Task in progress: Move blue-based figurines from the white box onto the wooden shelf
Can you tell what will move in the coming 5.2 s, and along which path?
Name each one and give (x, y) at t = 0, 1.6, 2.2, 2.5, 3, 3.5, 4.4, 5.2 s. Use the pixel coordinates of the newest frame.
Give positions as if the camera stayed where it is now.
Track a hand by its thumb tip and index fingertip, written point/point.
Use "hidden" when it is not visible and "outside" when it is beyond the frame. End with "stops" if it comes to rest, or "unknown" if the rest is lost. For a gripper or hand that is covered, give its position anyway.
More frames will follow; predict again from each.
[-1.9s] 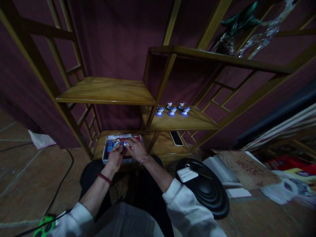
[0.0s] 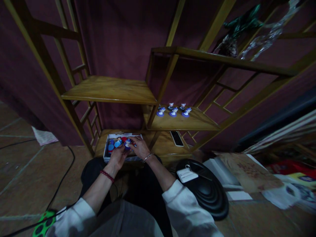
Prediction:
small white figurine on blue base: (127, 144) (159, 148) (175, 143) (184, 140) (194, 133) (197, 127) (195, 121) (186, 118)
left hand: (126, 146)/(126, 143) (157, 153)/(158, 151) (171, 149)/(173, 147) (182, 145)/(185, 143) (195, 137)/(198, 133) (200, 133)/(202, 128) (194, 130)/(201, 125) (183, 129)/(185, 126)
right hand: (129, 145)/(127, 139) (160, 155)/(160, 144) (174, 150)/(175, 137) (181, 145)/(184, 134) (191, 137)/(195, 126) (197, 132)/(199, 122) (194, 126)/(196, 117) (185, 122)/(187, 113)

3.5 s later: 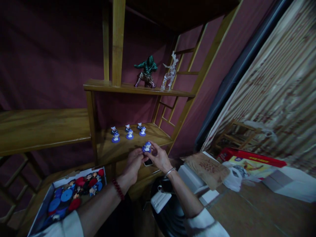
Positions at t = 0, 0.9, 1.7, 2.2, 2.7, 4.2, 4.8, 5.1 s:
small white figurine on blue base: (147, 147) (145, 141) (138, 139) (143, 140) (132, 138) (124, 138) stops
left hand: (146, 156)/(146, 151) (142, 153)/(146, 147) (133, 154)/(136, 149) (134, 152)/(137, 148) (122, 150)/(125, 146) (117, 140)/(114, 131) stops
right hand: (146, 153)/(147, 141) (145, 146)/(145, 136) (137, 144)/(138, 134) (142, 144)/(143, 135) (131, 144)/(132, 135) (123, 144)/(125, 134) (131, 137)/(133, 129) (129, 138)/(131, 129)

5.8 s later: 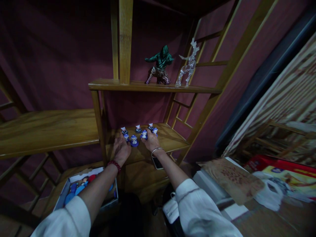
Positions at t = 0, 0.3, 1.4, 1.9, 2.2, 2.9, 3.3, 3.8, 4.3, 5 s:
right hand: (143, 139)/(145, 129) (143, 137)/(145, 128) (136, 143)/(137, 130) (135, 142)/(137, 129) (143, 139)/(144, 130) (152, 135)/(156, 127) (153, 136)/(159, 126) (145, 138)/(149, 126) stops

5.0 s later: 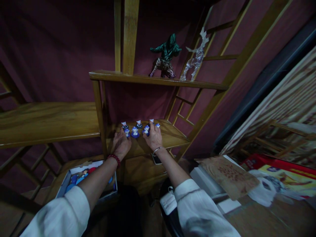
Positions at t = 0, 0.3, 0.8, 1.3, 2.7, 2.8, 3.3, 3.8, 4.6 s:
right hand: (145, 132)/(151, 121) (139, 134)/(141, 121) (134, 136)/(137, 122) (135, 136)/(138, 123) (135, 136)/(139, 123) stops

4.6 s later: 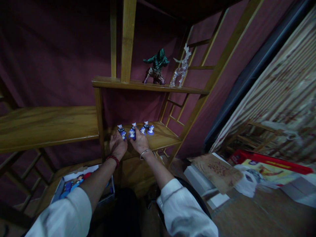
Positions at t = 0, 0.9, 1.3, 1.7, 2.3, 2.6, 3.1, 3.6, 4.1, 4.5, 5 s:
left hand: (124, 138)/(121, 131) (123, 150)/(123, 138) (117, 167)/(123, 153) (106, 178)/(117, 163) (123, 156)/(127, 150) (125, 148)/(127, 144) stops
right hand: (131, 138)/(135, 127) (133, 148)/(131, 144) (121, 163)/(117, 160) (113, 174)/(110, 170) (151, 134)/(155, 129) (149, 133)/(154, 128) (149, 133)/(152, 128) (152, 131)/(155, 127) (141, 136)/(145, 124) stops

